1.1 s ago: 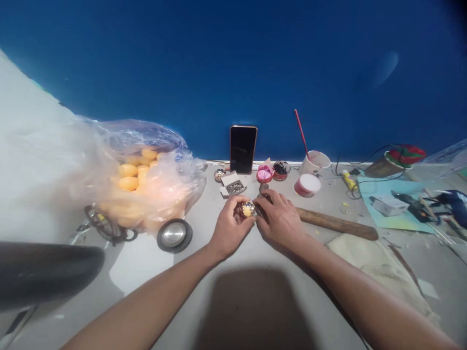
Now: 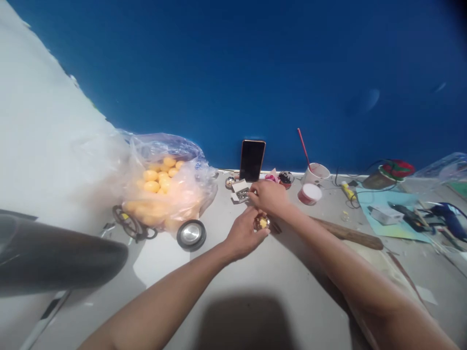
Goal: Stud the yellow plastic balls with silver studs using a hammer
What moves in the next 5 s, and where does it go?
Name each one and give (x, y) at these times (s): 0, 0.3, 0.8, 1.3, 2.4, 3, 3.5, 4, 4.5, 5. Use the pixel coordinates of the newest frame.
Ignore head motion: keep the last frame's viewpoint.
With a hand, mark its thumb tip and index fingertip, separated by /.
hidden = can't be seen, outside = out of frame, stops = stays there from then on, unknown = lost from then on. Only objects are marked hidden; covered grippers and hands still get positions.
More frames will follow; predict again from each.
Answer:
yellow ball with silver studs: (263, 223) (263, 222) (264, 223) (263, 223) (262, 217) (255, 211) (256, 212) (257, 212) stops
small silver stud: hidden hidden hidden (253, 194) (265, 209) (271, 206) (270, 207) stops
left hand: (265, 230)/(266, 220) (266, 231)/(265, 221) (266, 232)/(266, 221) (267, 232)/(268, 221) (268, 225)/(266, 215) (261, 218)/(257, 204) (262, 219)/(261, 206) (263, 219)/(257, 207) (264, 219)/(260, 205) (265, 219)/(260, 203)
right hand: (252, 192)/(253, 196) (245, 194)/(245, 191) (246, 190)/(247, 193) (255, 189)/(257, 191) (266, 208)/(267, 205) (269, 203)/(273, 208) (270, 203)/(270, 206) (270, 209)/(269, 211) stops

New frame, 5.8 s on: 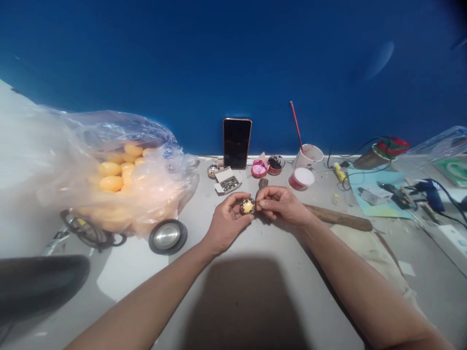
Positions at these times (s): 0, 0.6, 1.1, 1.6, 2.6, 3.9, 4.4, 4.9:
right hand: (259, 204)/(259, 204) (259, 205)/(259, 205) (255, 208)/(255, 207) (253, 209)/(254, 208) (253, 211)/(256, 211) (254, 213)/(257, 213) stops

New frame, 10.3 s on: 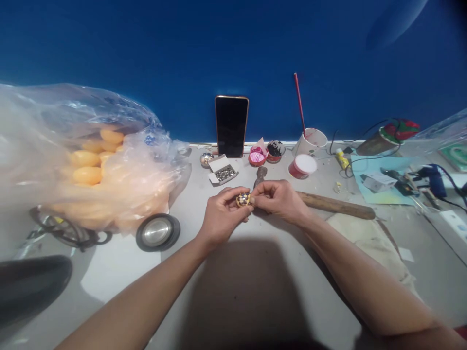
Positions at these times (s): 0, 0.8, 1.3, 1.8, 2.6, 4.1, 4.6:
left hand: (256, 208)/(250, 193) (255, 205)/(247, 189) (257, 209)/(249, 194) (252, 204)/(242, 189) (250, 203)/(248, 188) (246, 200)/(247, 185) (245, 196)/(244, 184)
right hand: (253, 202)/(252, 203) (250, 195)/(255, 198) (250, 197)/(251, 197) (247, 204)/(240, 193) (247, 202)/(244, 194) (253, 199)/(247, 193) (249, 199)/(245, 190)

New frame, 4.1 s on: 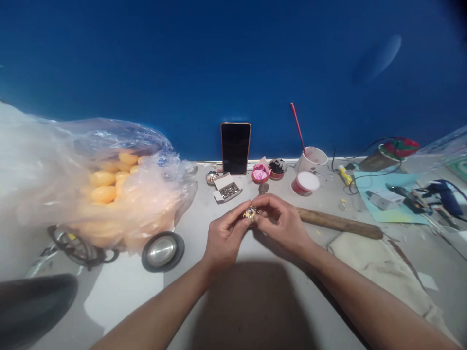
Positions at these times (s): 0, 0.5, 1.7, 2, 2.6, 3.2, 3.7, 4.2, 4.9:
left hand: (251, 218)/(251, 203) (250, 214)/(249, 202) (253, 215)/(250, 204) (255, 217)/(251, 206) (255, 218)/(251, 207) (247, 212)/(246, 204) (251, 214)/(244, 210) (251, 212)/(245, 208) (252, 213)/(247, 207)
right hand: (257, 217)/(252, 211) (254, 217)/(249, 208) (251, 220)/(244, 211) (250, 222)/(245, 213) (249, 222)/(243, 210) (245, 227)/(241, 208) (246, 220)/(241, 208) (251, 214)/(243, 208) (251, 213)/(241, 209)

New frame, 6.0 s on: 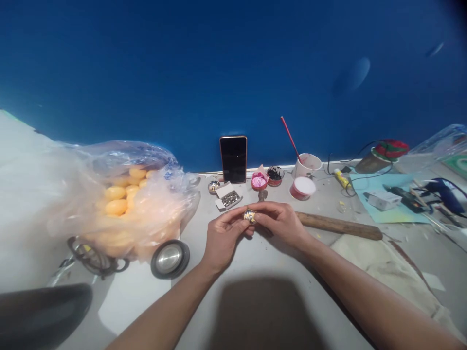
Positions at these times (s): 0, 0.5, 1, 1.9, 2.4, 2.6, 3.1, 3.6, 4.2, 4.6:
yellow ball with silver studs: (250, 217) (250, 219) (250, 220) (249, 218) (242, 216) (241, 218) (234, 215) (236, 222) (239, 218) (245, 219)
left hand: (251, 220)/(248, 209) (249, 219)/(248, 212) (249, 218)/(246, 212) (256, 225)/(247, 211) (250, 221)/(244, 206) (251, 223)/(242, 209) (247, 221)/(243, 205) (252, 228)/(246, 218) (238, 213)/(245, 210) (245, 217)/(249, 211)
right hand: (251, 216)/(244, 211) (250, 219)/(246, 213) (251, 219)/(244, 213) (252, 216)/(246, 212) (265, 207)/(259, 205) (273, 214)/(266, 205) (272, 213)/(272, 210) (270, 212)/(271, 207) stops

